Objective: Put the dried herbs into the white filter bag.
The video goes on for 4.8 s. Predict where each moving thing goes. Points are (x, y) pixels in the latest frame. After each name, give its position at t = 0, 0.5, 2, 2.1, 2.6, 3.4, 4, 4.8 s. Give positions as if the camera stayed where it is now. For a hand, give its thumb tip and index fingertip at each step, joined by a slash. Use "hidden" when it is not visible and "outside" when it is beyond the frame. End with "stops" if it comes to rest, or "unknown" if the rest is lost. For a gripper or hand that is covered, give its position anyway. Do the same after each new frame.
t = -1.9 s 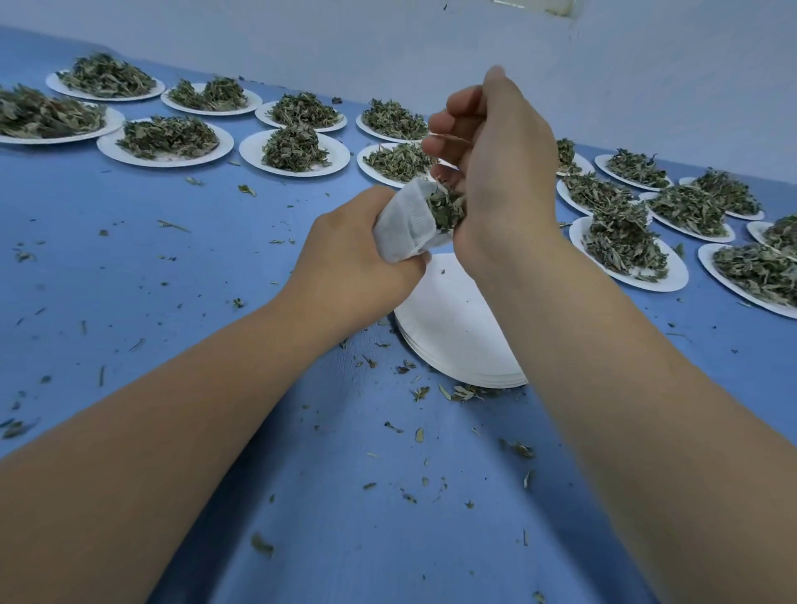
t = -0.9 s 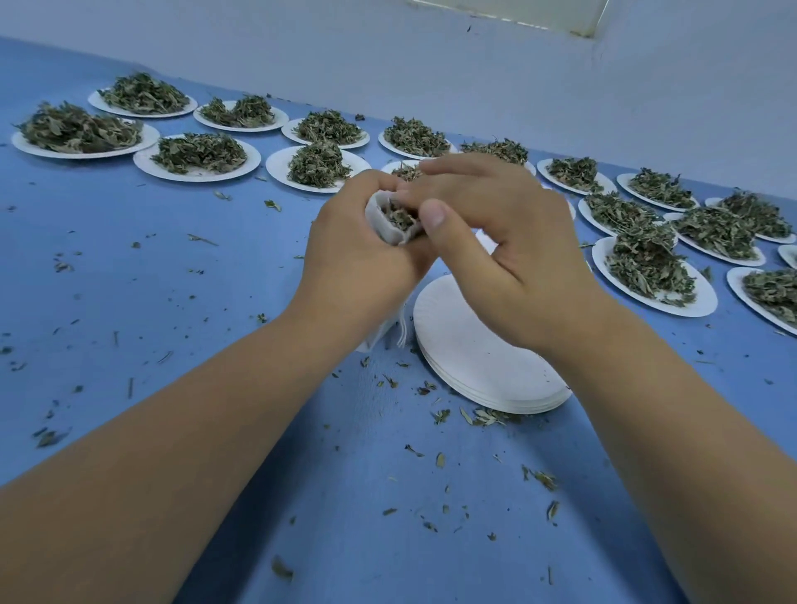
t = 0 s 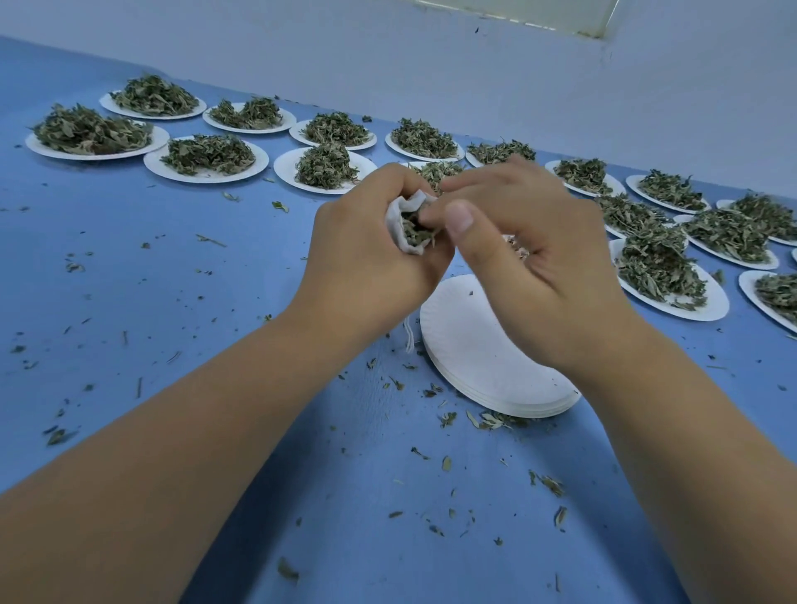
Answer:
white filter bag: (408, 224) (409, 230) (415, 235) (409, 232) (410, 237) (411, 240) (420, 234) (367, 183)
left hand: (448, 219)/(435, 211) (438, 241)/(438, 216) (451, 251)/(435, 211) (448, 252)/(437, 215) (437, 250)/(428, 247) (443, 249)/(434, 238) (449, 255)/(447, 235) (414, 174)/(402, 150)
right hand: (459, 201)/(433, 242) (430, 226)/(418, 270) (461, 217)/(435, 254) (436, 233)/(424, 273) (451, 226)/(426, 263) (450, 242)/(425, 237) (423, 250)/(424, 272) (381, 266)/(409, 180)

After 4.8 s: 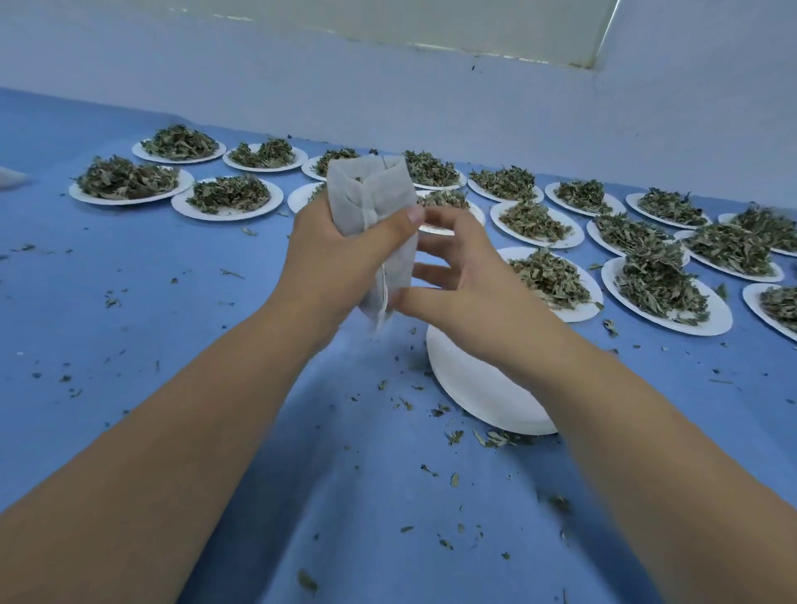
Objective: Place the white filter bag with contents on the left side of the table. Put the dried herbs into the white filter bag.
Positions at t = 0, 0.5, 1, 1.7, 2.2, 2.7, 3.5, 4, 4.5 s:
white filter bag: (374, 224) (107, 192) outside outside (8, 148) (8, 148) (8, 148) (8, 148) hidden
paper plate of dried herbs: (128, 182) (128, 182) (128, 182) (128, 182) (128, 182) (70, 185) (38, 207) (321, 236) (527, 350)
left hand: (416, 213)/(404, 191) (130, 163)/(151, 172) outside outside outside outside outside (246, 226)/(263, 226) (438, 308)/(439, 306)
right hand: (388, 296)/(412, 216) (102, 245)/(112, 200) outside/(21, 151) (20, 151)/(30, 137) (99, 114)/(108, 122) (70, 135)/(129, 148) (151, 181)/(129, 175) (410, 213)/(394, 192) (598, 332)/(574, 315)

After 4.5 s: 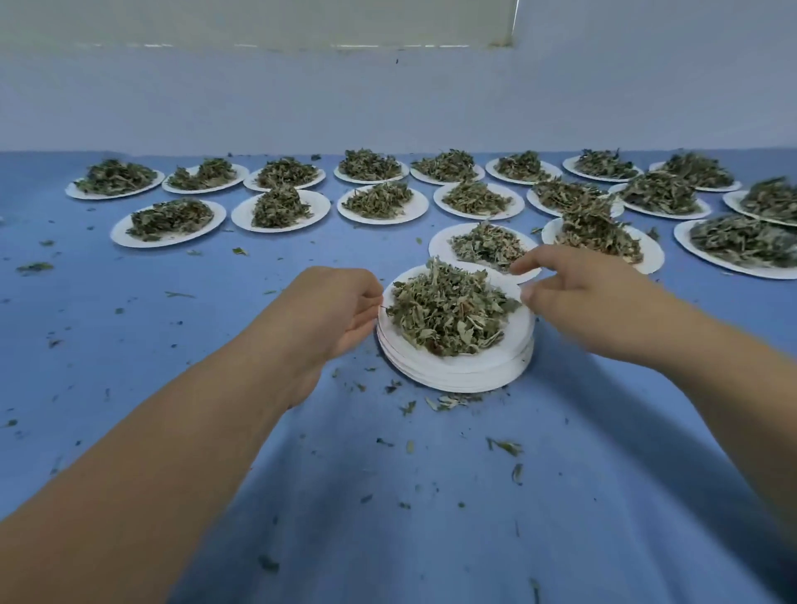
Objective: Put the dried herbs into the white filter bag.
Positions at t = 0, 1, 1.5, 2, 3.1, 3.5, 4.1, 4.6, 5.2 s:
white filter bag: hidden outside outside outside outside (572, 173) (289, 236) (287, 238) (299, 230)
paper plate of dried herbs: (455, 313) (444, 330) stops
left hand: (375, 290)/(379, 290) (761, 318)/(760, 310) (748, 346)/(764, 316) (749, 349)/(766, 318) (759, 297)/(729, 241) (535, 209)/(544, 182) (293, 194)/(263, 249) (274, 178)/(272, 189) (346, 264)/(298, 168)
right hand: (530, 287)/(507, 275) outside/(787, 270) outside outside outside (593, 170)/(609, 131) (304, 239)/(307, 211) (318, 231)/(324, 213) (346, 228)/(332, 217)

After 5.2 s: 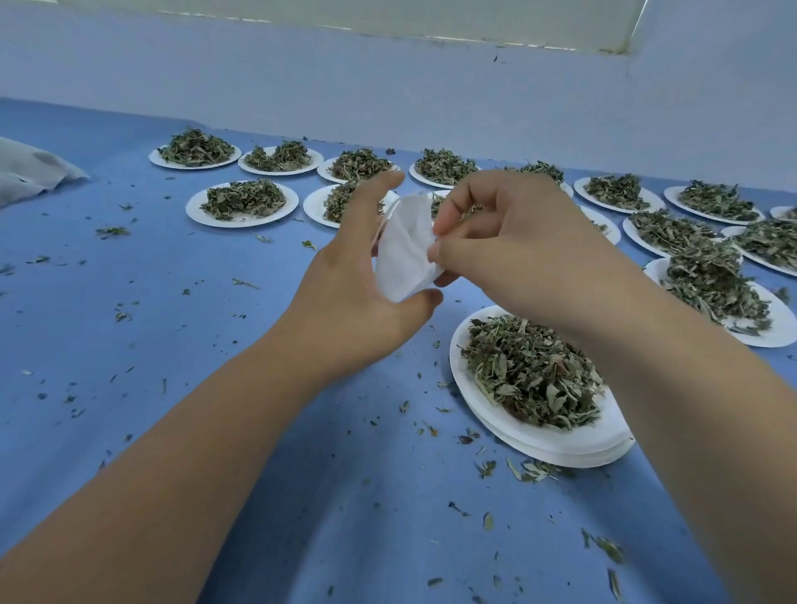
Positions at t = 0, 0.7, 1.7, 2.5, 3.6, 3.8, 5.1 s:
white filter bag: (406, 249) (416, 257) (439, 286) (451, 311) (495, 306) (499, 308) (525, 298)
clump of dried herbs: hidden hidden (527, 351) (541, 360) (559, 311) (558, 312) (589, 291)
left hand: (439, 288)/(405, 173) (436, 281)/(423, 228) (417, 310)/(431, 261) (426, 325)/(436, 295) (449, 317)/(475, 264) (469, 321)/(482, 267) (522, 321)/(532, 256)
right hand: (447, 248)/(437, 235) (422, 295)/(424, 308) (507, 395)/(492, 304) (516, 383)/(502, 314) (556, 296)/(556, 281) (548, 301)/(550, 284) (579, 287)/(578, 263)

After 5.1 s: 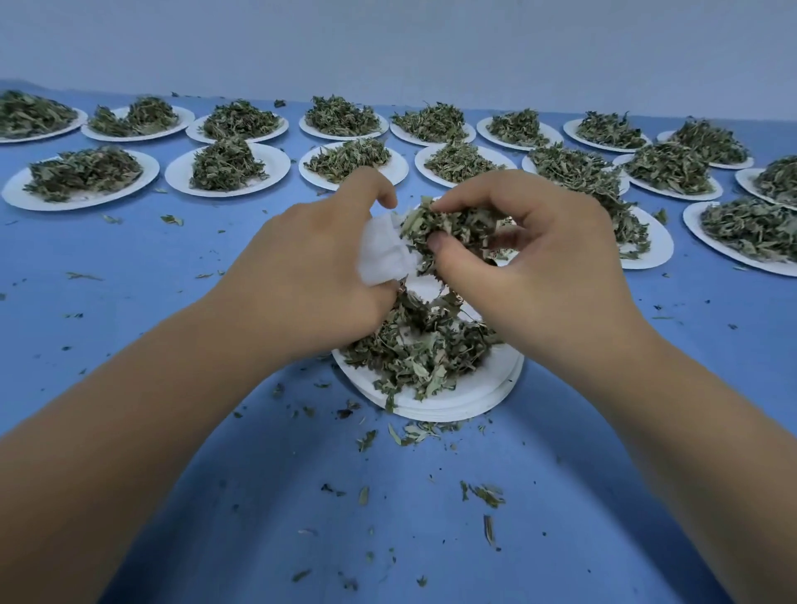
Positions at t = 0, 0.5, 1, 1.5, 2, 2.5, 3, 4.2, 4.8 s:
white filter bag: (385, 250) (362, 259) (383, 276) (383, 290) (394, 291) (383, 288) (383, 284) (382, 274) (392, 256)
clump of dried herbs: (448, 234) (432, 262) (430, 262) (416, 279) (408, 270) (395, 280) (393, 271) (384, 252) (388, 243)
left hand: (397, 277)/(396, 202) (359, 279)/(354, 253) (369, 282)/(376, 248) (377, 305)/(380, 266) (381, 304)/(392, 269) (381, 302)/(392, 268) (388, 284)/(396, 252) (395, 261)/(420, 174) (450, 302)/(440, 144)
right hand: (440, 231)/(432, 204) (418, 274)/(402, 244) (414, 275)/(396, 241) (418, 288)/(385, 268) (409, 280)/(417, 253) (394, 300)/(372, 265) (404, 276)/(393, 250) (390, 259)/(398, 257) (395, 255)/(413, 250)

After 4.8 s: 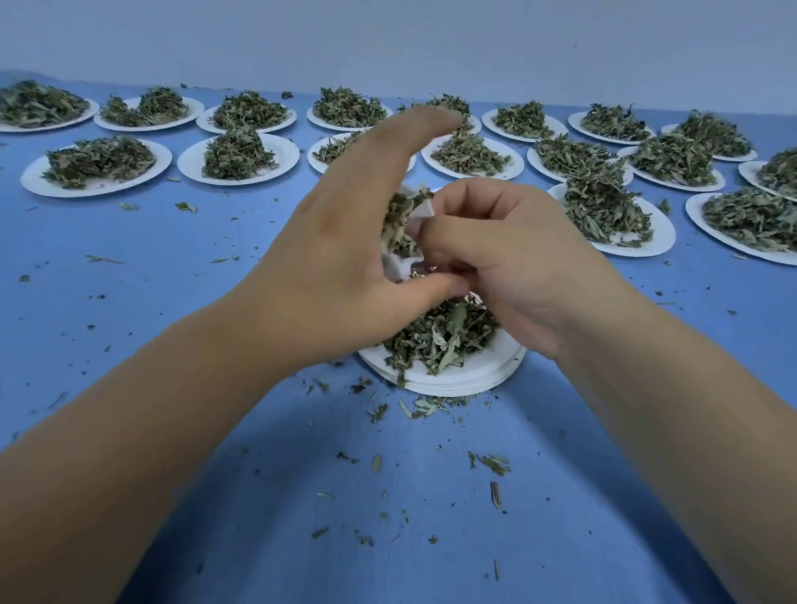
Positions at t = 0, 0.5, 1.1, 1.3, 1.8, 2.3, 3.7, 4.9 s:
white filter bag: (405, 237) (404, 218) (387, 219) (389, 214) (396, 221) (328, 199) (280, 163) (331, 233)
clump of dried herbs: (401, 224) (416, 233) (389, 250) (394, 245) (398, 246) (333, 174) hidden hidden
left hand: (460, 280)/(452, 128) (412, 213)/(405, 177) (365, 227)/(370, 206) (367, 222)/(376, 194) (368, 215)/(392, 163) (304, 119)/(313, 126) (297, 228)/(277, 123) (293, 266)/(322, 224)
right hand: (407, 236)/(425, 231) (417, 237)/(444, 224) (397, 242)/(412, 220) (392, 240)/(414, 208) (402, 232)/(417, 193) (338, 154)/(343, 152) (303, 127)/(314, 100) (394, 326)/(378, 288)

